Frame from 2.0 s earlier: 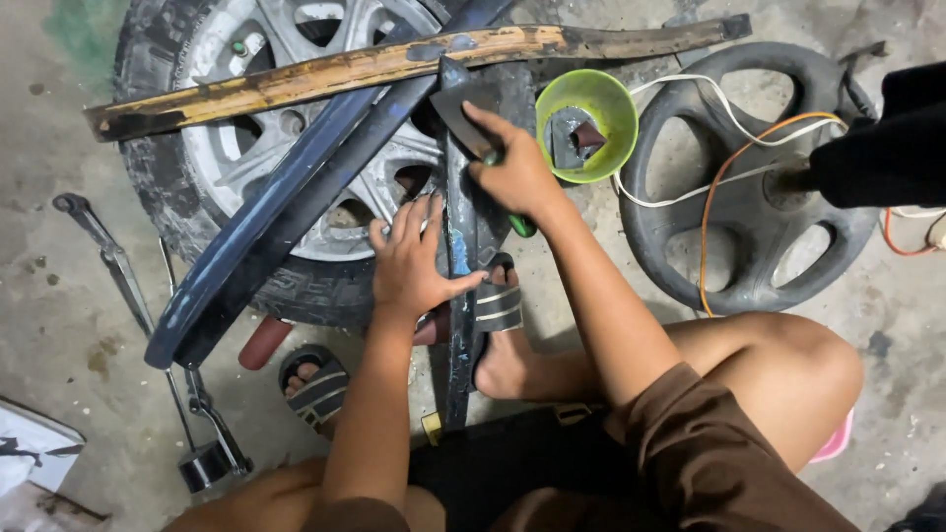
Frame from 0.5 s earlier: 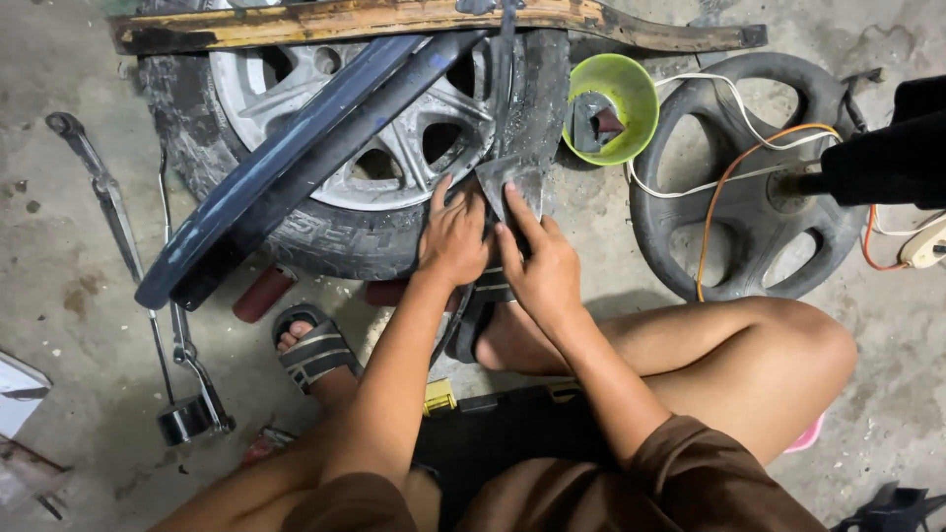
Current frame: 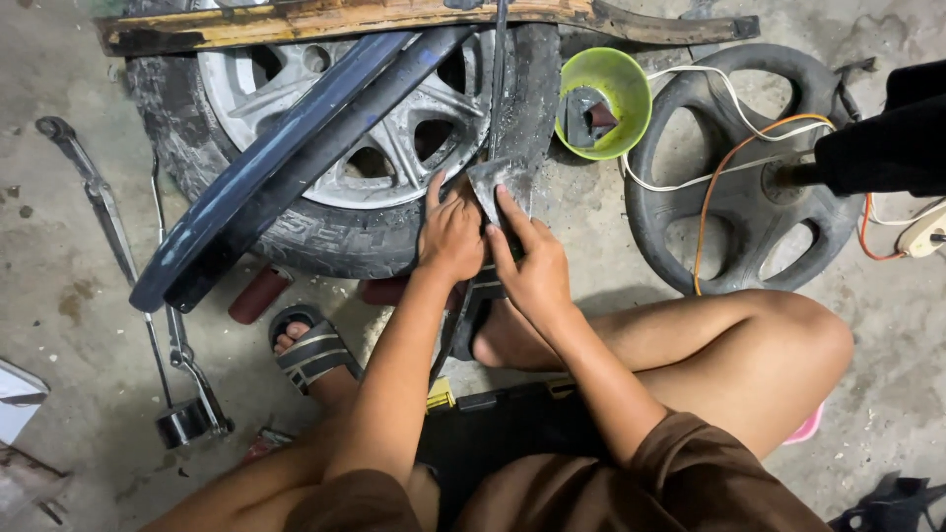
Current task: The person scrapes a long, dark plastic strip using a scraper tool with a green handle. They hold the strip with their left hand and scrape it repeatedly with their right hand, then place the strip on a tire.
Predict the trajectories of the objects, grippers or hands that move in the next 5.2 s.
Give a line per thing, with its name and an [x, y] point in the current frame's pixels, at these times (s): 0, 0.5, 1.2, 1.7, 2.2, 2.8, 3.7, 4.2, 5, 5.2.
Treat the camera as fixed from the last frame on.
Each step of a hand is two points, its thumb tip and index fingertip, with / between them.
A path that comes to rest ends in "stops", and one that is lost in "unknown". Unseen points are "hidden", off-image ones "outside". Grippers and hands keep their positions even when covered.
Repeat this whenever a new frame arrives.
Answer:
scraper with green handle: [511, 222] [519, 145] [523, 131] [581, 98] [550, 293] [564, 262] [622, 185] [677, 162] [621, 228] [600, 223]
dark plastic strip with light blue paint flecks: [486, 180] [488, 188] [494, 186] [508, 170] [461, 196] [498, 218] [516, 229] [537, 254] [358, 220] [263, 173]
left hand: [492, 225]/[483, 185] [496, 224]/[486, 165] [500, 222]/[492, 165] [503, 220]/[498, 162] [454, 189]/[452, 160] [487, 216]/[483, 183] [520, 239]/[511, 197] [551, 267]/[548, 225] [482, 189]/[497, 122] [381, 134]/[385, 81]
right hand: [492, 232]/[498, 192] [499, 156]/[508, 108] [503, 139]/[511, 90] [573, 63]/[588, 32] [541, 281]/[544, 239] [546, 262]/[564, 210] [613, 171]/[635, 117] [684, 133]/[705, 98] [616, 212]/[623, 182] [592, 224]/[599, 189]

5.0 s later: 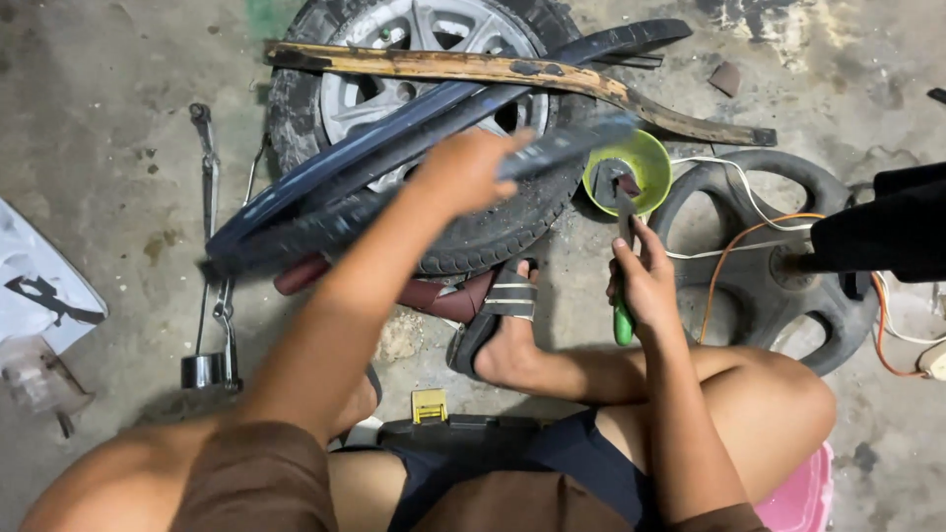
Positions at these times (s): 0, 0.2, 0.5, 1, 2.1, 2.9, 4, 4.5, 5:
scraper with green handle: [624, 259] [606, 250] [598, 262] [592, 260] [575, 282] [577, 284] [580, 287] stops
dark plastic strip with light blue paint flecks: [406, 199] [343, 157] [408, 182] [409, 206] stops
long curved black plastic strip: [451, 121] [451, 121] [451, 121] [451, 121] [451, 121] [440, 134] hidden hidden [94, 98]
left hand: [509, 190]/[530, 141] [441, 146]/[453, 109] [472, 176]/[477, 139] [443, 142]/[441, 127] [331, 212]/[349, 196] [307, 235]/[312, 198] unknown
right hand: [620, 242]/[631, 221] [598, 248]/[610, 223] [589, 249]/[595, 224] [582, 247]/[590, 223] [562, 266]/[566, 242] [563, 269]/[568, 243] [564, 264]/[568, 234] [570, 266]/[575, 234] [570, 269]/[576, 236]

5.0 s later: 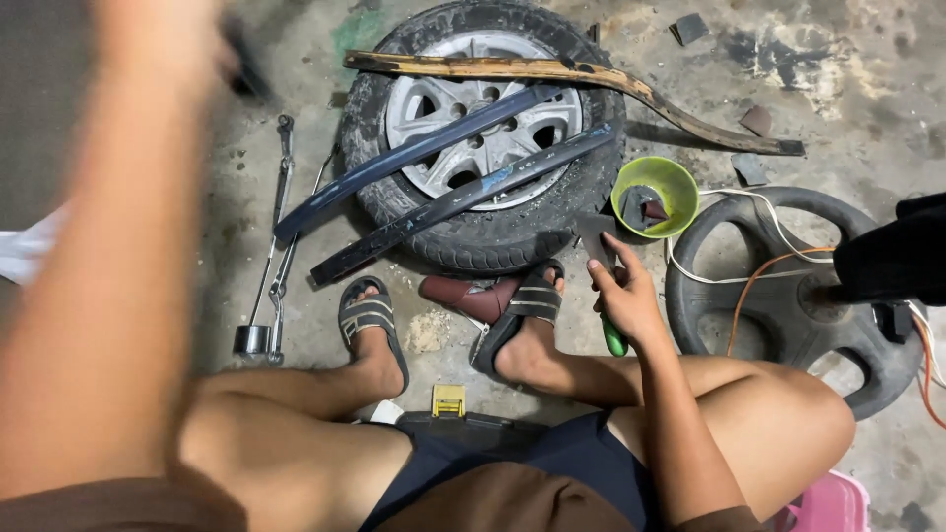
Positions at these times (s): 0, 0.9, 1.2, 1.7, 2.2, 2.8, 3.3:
scraper with green handle: [606, 281] [556, 301] [555, 291] [539, 281] [536, 278] [577, 259] [534, 286]
long curved black plastic strip: [244, 66] [503, 181] [508, 200] [510, 208] [509, 211] [505, 223] [496, 231]
left hand: [249, 6]/outside [530, 294]/[525, 289] [529, 281]/[529, 277] [523, 282]/[527, 272] [523, 285]/[527, 269] [524, 274]/[522, 280] [514, 284]/[515, 283]
right hand: [592, 263]/[600, 236] [543, 299]/[550, 266] [539, 287]/[538, 260] [528, 279]/[527, 254] [525, 278]/[523, 251] [565, 251]/[574, 225] [521, 292]/[521, 265]

